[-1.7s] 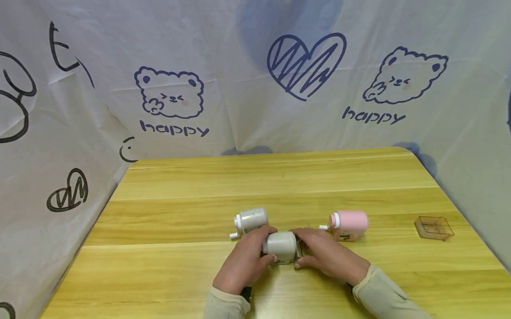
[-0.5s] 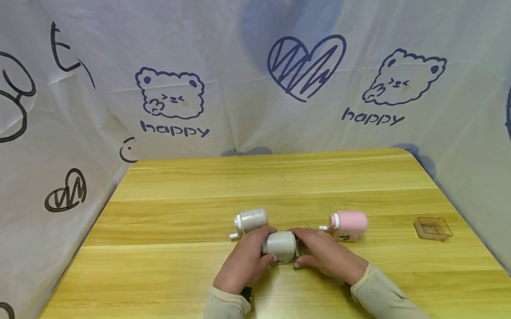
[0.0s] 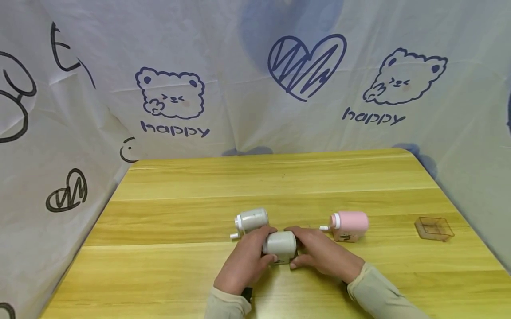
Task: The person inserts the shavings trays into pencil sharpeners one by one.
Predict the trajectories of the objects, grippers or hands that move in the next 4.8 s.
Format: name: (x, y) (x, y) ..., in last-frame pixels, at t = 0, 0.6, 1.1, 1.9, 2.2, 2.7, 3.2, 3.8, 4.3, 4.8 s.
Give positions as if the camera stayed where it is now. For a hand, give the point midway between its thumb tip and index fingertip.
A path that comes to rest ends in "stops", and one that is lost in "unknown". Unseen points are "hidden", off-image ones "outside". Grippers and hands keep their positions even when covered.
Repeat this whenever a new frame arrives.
gray pencil sharpener: (281, 246) (281, 247) (281, 246) (282, 246) (287, 237) (300, 223) stops
clear pinkish-brown shavings tray: (434, 229) (434, 229) (434, 229) (434, 229) (434, 229) (434, 229) (434, 229) (434, 229) (429, 228) (419, 231)
left hand: (274, 240) (274, 240) (274, 240) (275, 239) (280, 231) (291, 216) (290, 214) (289, 231) (291, 241) (291, 242)
right hand: (281, 244) (281, 241) (281, 242) (283, 241) (298, 243) (334, 238) (368, 224) (421, 209) (417, 222) (411, 227)

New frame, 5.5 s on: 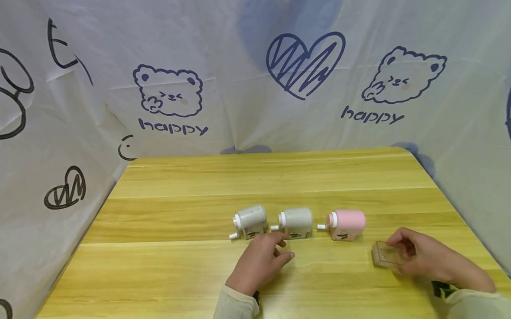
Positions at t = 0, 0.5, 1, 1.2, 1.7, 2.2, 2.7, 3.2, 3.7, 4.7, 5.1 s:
pink pencil sharpener: (347, 224) (347, 224) (347, 224) (347, 224) (347, 224) (353, 222) (355, 223) (350, 226) (344, 239) (317, 257) (314, 257)
clear pinkish-brown shavings tray: (387, 255) (368, 263) stops
left hand: (289, 242) (293, 244) (297, 246) (304, 245) (333, 221) (346, 214) (346, 218) (338, 217) (330, 230) (301, 249) (302, 248)
right hand: (382, 250) (365, 260) (361, 261) stops

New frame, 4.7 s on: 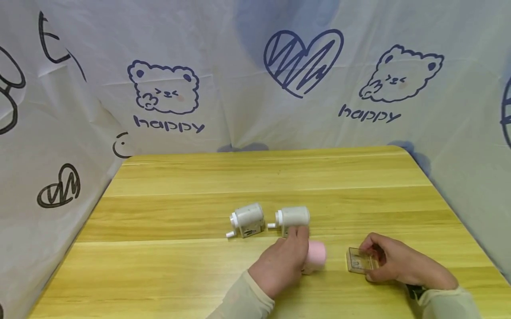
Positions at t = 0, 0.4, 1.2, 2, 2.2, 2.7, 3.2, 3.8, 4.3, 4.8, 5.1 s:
clear pinkish-brown shavings tray: (361, 261) (361, 260) (354, 257) (342, 256) (340, 257) (337, 259) (336, 261) (333, 263) (329, 265) (322, 269) (322, 269)
right hand: (357, 256) (356, 256) (349, 253) (339, 253) (337, 254) (334, 257) (333, 258) (329, 258) (325, 261) (318, 263) (318, 263)

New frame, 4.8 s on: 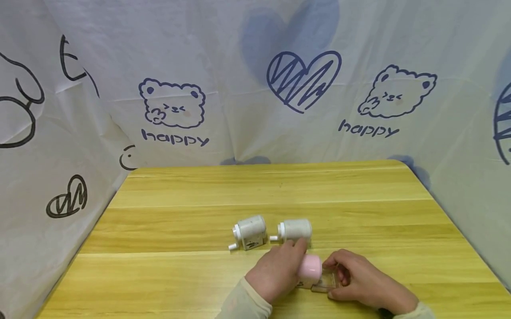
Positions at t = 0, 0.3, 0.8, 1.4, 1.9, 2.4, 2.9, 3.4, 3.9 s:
pink pencil sharpener: (309, 270) (309, 270) (309, 270) (309, 270) (309, 269) (311, 269) (312, 269) (325, 276) (363, 250)
left hand: (296, 259) (296, 258) (296, 259) (296, 259) (296, 257) (297, 255) (299, 257) (311, 264) (342, 243)
right hand: (321, 274) (320, 275) (320, 272) (315, 272) (310, 272) (304, 268) (303, 266) (332, 269) (364, 267)

